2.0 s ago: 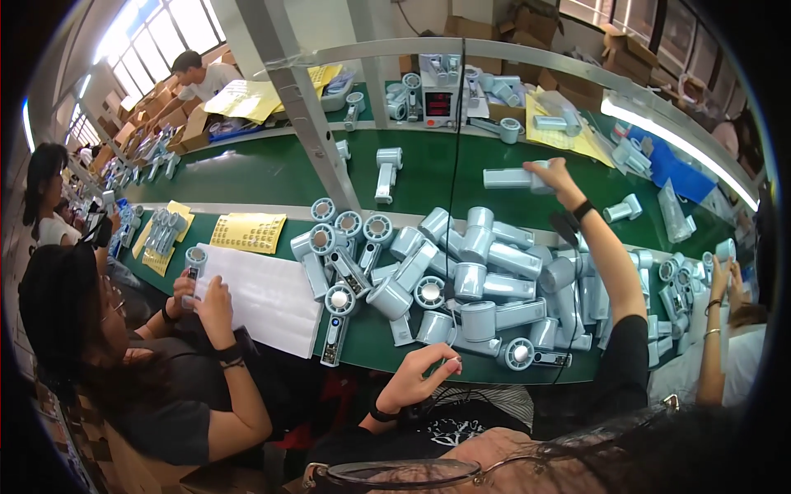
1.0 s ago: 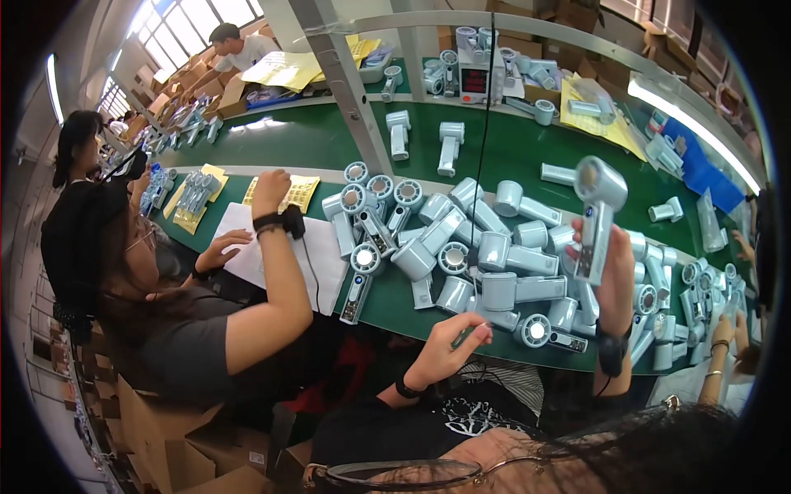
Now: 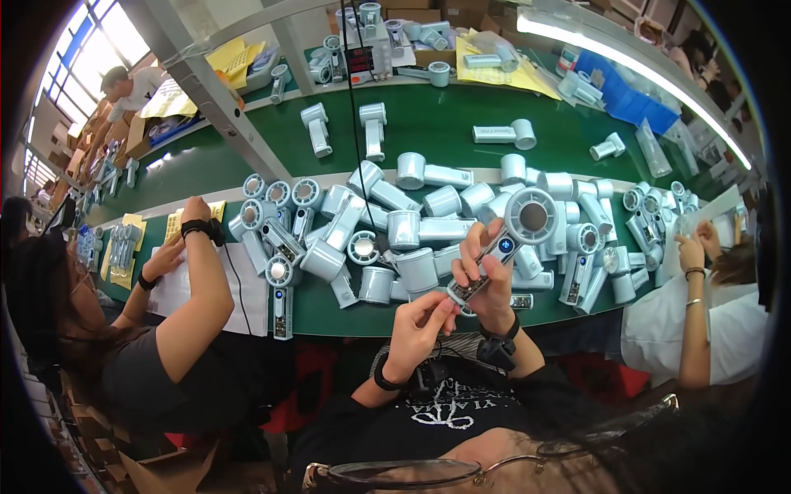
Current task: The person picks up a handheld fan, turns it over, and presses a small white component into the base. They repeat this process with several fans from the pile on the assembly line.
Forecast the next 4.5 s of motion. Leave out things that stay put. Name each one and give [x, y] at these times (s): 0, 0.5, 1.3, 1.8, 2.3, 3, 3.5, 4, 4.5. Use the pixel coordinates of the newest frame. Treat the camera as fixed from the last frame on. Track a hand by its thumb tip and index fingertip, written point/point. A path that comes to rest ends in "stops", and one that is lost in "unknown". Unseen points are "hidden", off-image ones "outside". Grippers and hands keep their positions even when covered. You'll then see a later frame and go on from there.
light blue handheld fan: [508, 241] [512, 252] [491, 271] [473, 272] [466, 278] [464, 301] [660, 294] [597, 203] [413, 110]
thin white cable with plug: [405, 287] [409, 288] hidden hidden hidden hidden [388, 294] [390, 276] [386, 301]
left hand: [450, 301]/[457, 312] [451, 304]/[458, 313] [439, 325]/[439, 321] [420, 321]/[426, 329] [436, 308]/[426, 301] [433, 306]/[417, 288] [379, 304]/[376, 308] [393, 295]/[390, 298] [378, 295]/[377, 298]
right hand: [488, 257]/[490, 231] [490, 270]/[495, 239] [467, 319]/[452, 262] [497, 290]/[500, 191] [481, 301]/[489, 246] [486, 307]/[493, 294] [663, 291]/[653, 226] [614, 203]/[620, 141] [409, 115]/[413, 88]

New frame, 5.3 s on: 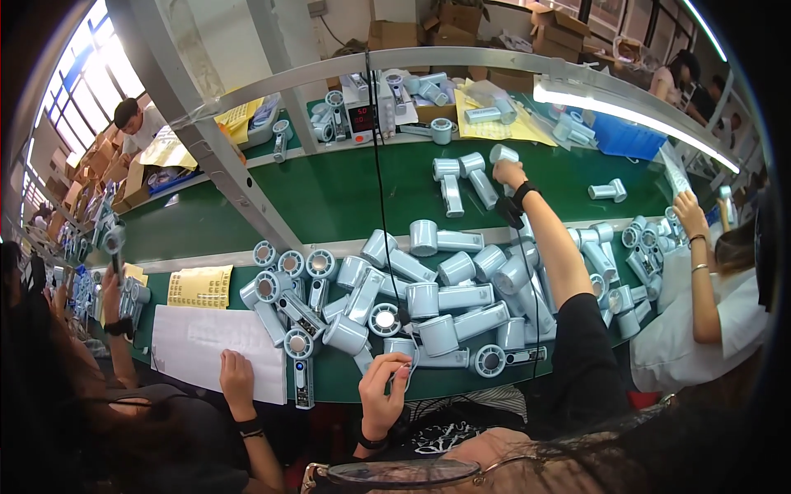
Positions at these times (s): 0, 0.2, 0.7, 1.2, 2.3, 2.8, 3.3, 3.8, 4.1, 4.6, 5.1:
light blue handheld fan: [506, 162] [490, 175] [503, 175] [467, 271] [525, 306] [525, 318] [515, 323] [514, 322] [512, 326] [512, 337] [503, 341]
light blue handheld fan: [478, 178] [478, 178] [473, 173] [436, 272] stops
thin white cable with plug: [412, 364] [404, 370] [396, 394] [407, 388] [422, 354] [421, 357] hidden hidden hidden [421, 365] hidden
left hand: [402, 367]/[402, 369] [393, 371]/[394, 375] [366, 377]/[372, 381] [384, 380]/[390, 381] [472, 358]/[483, 363] [470, 363]/[470, 361] [473, 375]/[465, 368] [468, 371]/[459, 365] [464, 375]/[465, 375] [455, 382]/[463, 380] [444, 380]/[449, 382]
right hand: [488, 176]/[493, 159] [470, 186]/[488, 180] [472, 178]/[488, 176] [455, 269]/[461, 257] [535, 302]/[502, 278] [511, 331]/[493, 280] [492, 347]/[482, 295] [490, 345]/[483, 299] [490, 350]/[479, 302] [494, 371]/[479, 298] [503, 349]/[515, 283]

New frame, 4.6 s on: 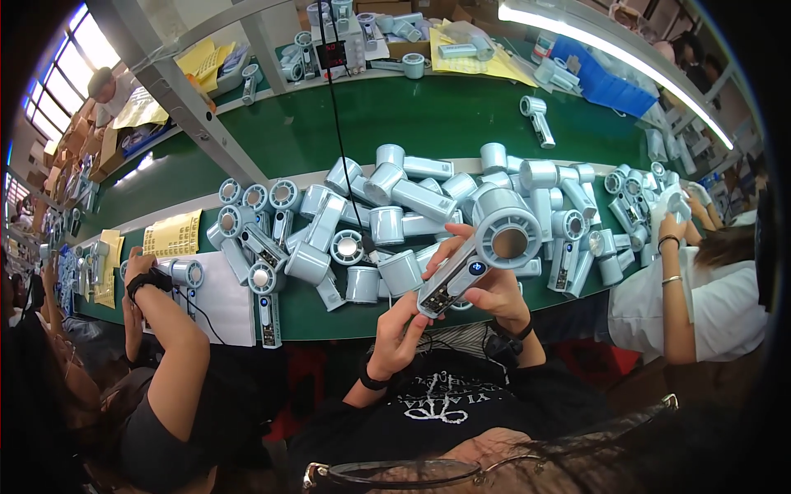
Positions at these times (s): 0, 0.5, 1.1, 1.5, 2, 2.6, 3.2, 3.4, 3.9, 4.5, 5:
light blue handheld fan: [482, 257] [472, 260] [463, 284] [479, 294] [638, 272] [524, 222] [463, 112] [461, 109] [563, 125] stops
light blue handheld fan: [409, 195] [409, 195] [409, 195] [409, 195] [409, 195] [409, 195] [409, 195] [409, 195] [399, 190] [470, 211] [498, 222]
thin white cable with plug: [388, 294] hidden hidden hidden hidden hidden [374, 302] [374, 307] [374, 307] [393, 305] [395, 302]
left hand: [425, 314]/[435, 312] [414, 311]/[420, 315] [429, 298]/[406, 290] [409, 310]/[404, 311] [364, 290]/[369, 295] [368, 293]/[374, 301] [358, 288]/[365, 296] [359, 288]/[366, 294] [360, 294]/[367, 299] [454, 300]/[459, 307] [456, 292]/[463, 302]
right hand: [464, 300]/[450, 219] [477, 280]/[490, 203] [471, 298]/[492, 287] [487, 302]/[530, 267] [671, 317]/[676, 226] [537, 237]/[592, 163] [469, 123]/[471, 75] [462, 99]/[477, 83] [412, 215]/[414, 174] [494, 206]/[453, 206] [487, 231]/[479, 214]

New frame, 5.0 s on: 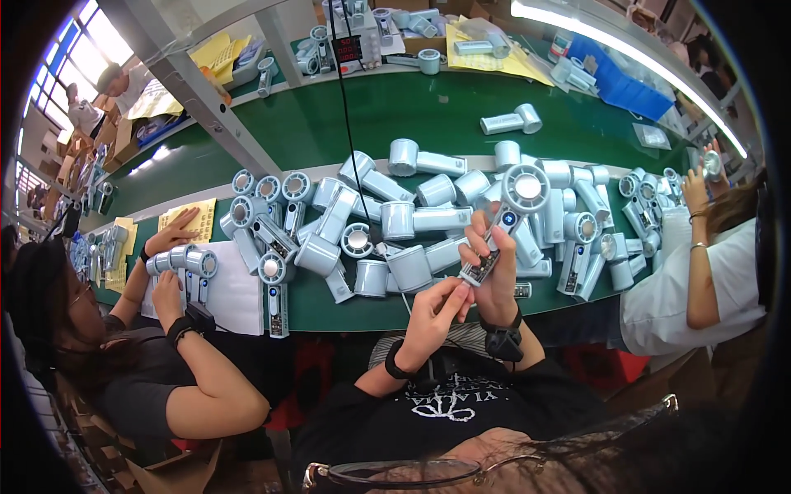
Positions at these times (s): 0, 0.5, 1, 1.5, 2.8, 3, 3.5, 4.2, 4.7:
light blue handheld fan: [507, 220] [505, 236] [511, 243] [508, 255] [666, 298] [626, 258] [603, 202] [441, 120] [499, 115]
light blue handheld fan: [424, 159] [424, 159] [424, 159] [424, 159] [424, 159] [424, 159] [424, 159] [424, 159] [434, 123]
thin white cable with plug: [403, 296] [398, 286] [399, 289] [396, 285] [379, 308] [380, 310] [388, 290] stops
left hand: [464, 289]/[470, 299] [447, 292]/[450, 301] [449, 300]/[452, 306] [442, 303]/[444, 304] [371, 293]/[379, 303] [359, 292]/[365, 300] [382, 293]/[386, 295] [371, 295]/[366, 287] [377, 294]/[373, 293]
right hand: [497, 229]/[490, 212] [477, 263]/[478, 225] [480, 276]/[477, 224] [516, 273]/[493, 195] [667, 313]/[656, 224] [691, 309]/[675, 208] [604, 177]/[559, 159] [442, 129]/[457, 107] [440, 138]/[439, 128]

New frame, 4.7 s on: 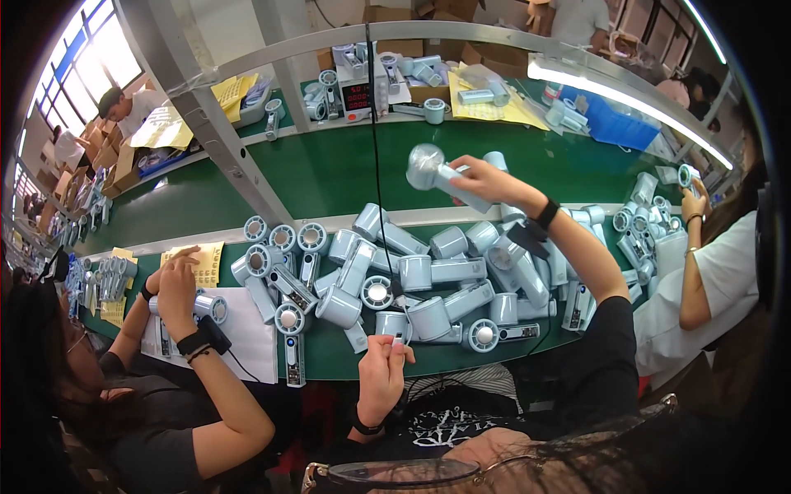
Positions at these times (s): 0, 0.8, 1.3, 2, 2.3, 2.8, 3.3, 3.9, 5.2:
light blue handheld fan: [445, 177] [507, 271] [529, 279] [530, 294] [518, 299] [521, 327] [519, 334] [678, 337] [576, 191]
thin white cable with plug: [407, 337] [425, 345] [424, 341] [422, 339] [419, 339] [419, 339] [418, 335] [416, 332] [422, 347]
left hand: [398, 343]/[393, 342] [481, 335]/[483, 336] [481, 343]/[483, 347] [477, 352]/[475, 353] [469, 356]/[469, 350] [451, 367]/[454, 363] [447, 353]/[450, 354] [416, 341]/[414, 344] [417, 348]/[416, 351]
right hand: [451, 191]/[449, 180] [505, 276]/[492, 266] [521, 298]/[511, 265] [519, 322]/[507, 286] [509, 334]/[486, 283] [528, 339]/[537, 268] [516, 354]/[550, 304] [680, 313]/[701, 280] [519, 288]/[535, 263]

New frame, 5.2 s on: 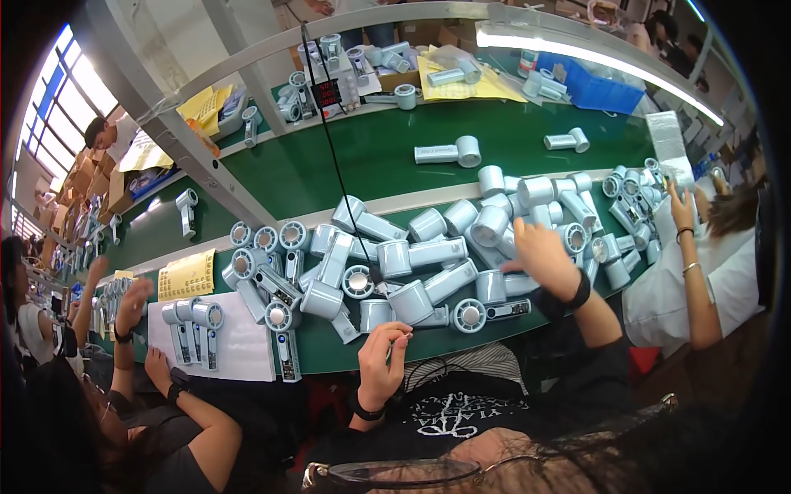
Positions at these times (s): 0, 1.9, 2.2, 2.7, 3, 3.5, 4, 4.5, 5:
light blue handheld fan: [498, 232] [512, 261] [503, 265] [503, 266] [491, 264] [497, 280] [492, 292] [492, 296] [486, 296]
left hand: [402, 334]/[402, 337] [455, 324]/[457, 326] [453, 328]/[454, 329] [455, 330]/[456, 331] [451, 332]/[453, 328] [444, 344]/[443, 338] [434, 340]/[436, 336] [418, 329]/[425, 333] [415, 331]/[420, 340]
right hand: [508, 265]/[522, 238] [479, 283]/[484, 250] [469, 294]/[477, 255] [469, 298]/[473, 259] [466, 295]/[465, 253] [466, 338]/[453, 261] [499, 316]/[503, 235] [493, 317]/[514, 255] [489, 316]/[503, 254]

